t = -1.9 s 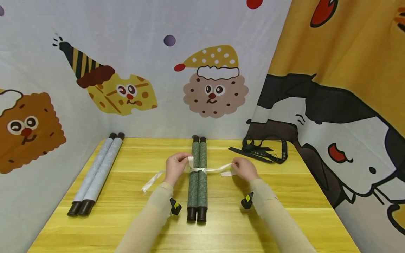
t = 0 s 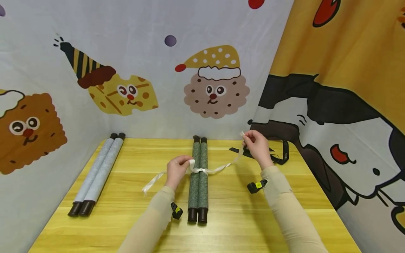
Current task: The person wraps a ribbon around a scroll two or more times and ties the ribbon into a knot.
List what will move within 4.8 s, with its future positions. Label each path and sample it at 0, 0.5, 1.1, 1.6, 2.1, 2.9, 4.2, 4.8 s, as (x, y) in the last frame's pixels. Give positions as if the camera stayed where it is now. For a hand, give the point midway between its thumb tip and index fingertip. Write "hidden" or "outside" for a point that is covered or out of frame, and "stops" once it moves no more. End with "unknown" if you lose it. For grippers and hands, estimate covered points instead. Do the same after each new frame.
left hand: (193, 160) (193, 162) (194, 164) (194, 163) (195, 161) (189, 166) (165, 132) (145, 131)
right hand: (244, 137) (215, 142) (194, 153) (200, 157) (195, 163) (199, 163) stops

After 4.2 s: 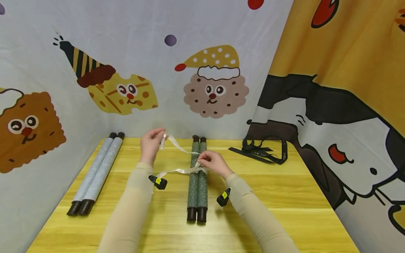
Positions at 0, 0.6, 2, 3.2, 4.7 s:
left hand: (165, 131) (145, 130) (206, 178) (197, 164) (191, 162)
right hand: (199, 162) (199, 160) (199, 160) (197, 160) (217, 185)

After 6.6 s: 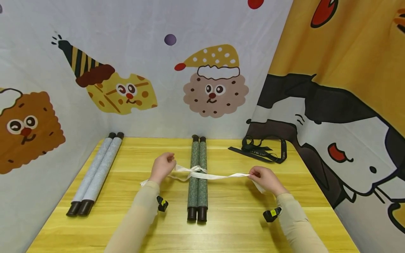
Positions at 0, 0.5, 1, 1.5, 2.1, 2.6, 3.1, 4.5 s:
left hand: (175, 158) (191, 163) (194, 171) (195, 169) (193, 163) stops
right hand: (250, 177) (250, 177) (250, 178) (249, 179) (248, 179) (249, 176) (234, 170) (205, 180)

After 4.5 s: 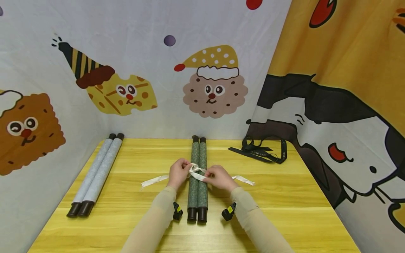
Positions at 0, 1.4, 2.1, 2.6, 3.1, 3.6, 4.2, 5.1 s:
right hand: (205, 181) (199, 169) stops

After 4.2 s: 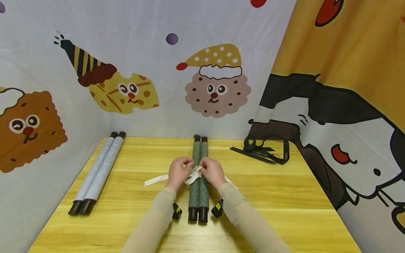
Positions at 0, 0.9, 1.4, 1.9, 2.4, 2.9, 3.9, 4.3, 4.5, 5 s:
left hand: (194, 162) (196, 167) (197, 167) (196, 166) (194, 166) (194, 168) (191, 166) (188, 164) (186, 165) (179, 165)
right hand: (201, 167) (200, 167) (200, 166) (200, 165) (195, 172) (195, 177) (203, 176) (207, 178) (207, 178) (210, 178)

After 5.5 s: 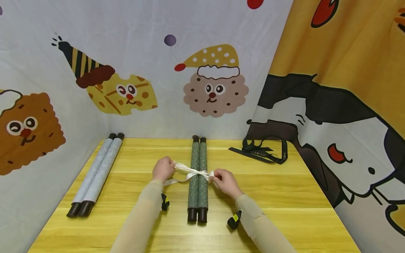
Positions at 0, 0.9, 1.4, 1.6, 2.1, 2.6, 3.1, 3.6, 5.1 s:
green scroll: (198, 180) (198, 180) (198, 180) (198, 180) (198, 180) (199, 179) (197, 179) (172, 173) (123, 172)
white ribbon: (199, 173) (199, 173) (199, 173) (203, 174) (203, 174) (207, 175) (205, 175) (181, 172) (134, 172)
left hand: (175, 167) (173, 166) (173, 166) (171, 163) (200, 174) (206, 178) (202, 177) (178, 172) (128, 170)
right hand: (213, 180) (217, 180) (218, 179) (220, 176) (223, 172) (230, 172) (234, 173) (244, 170) (263, 159)

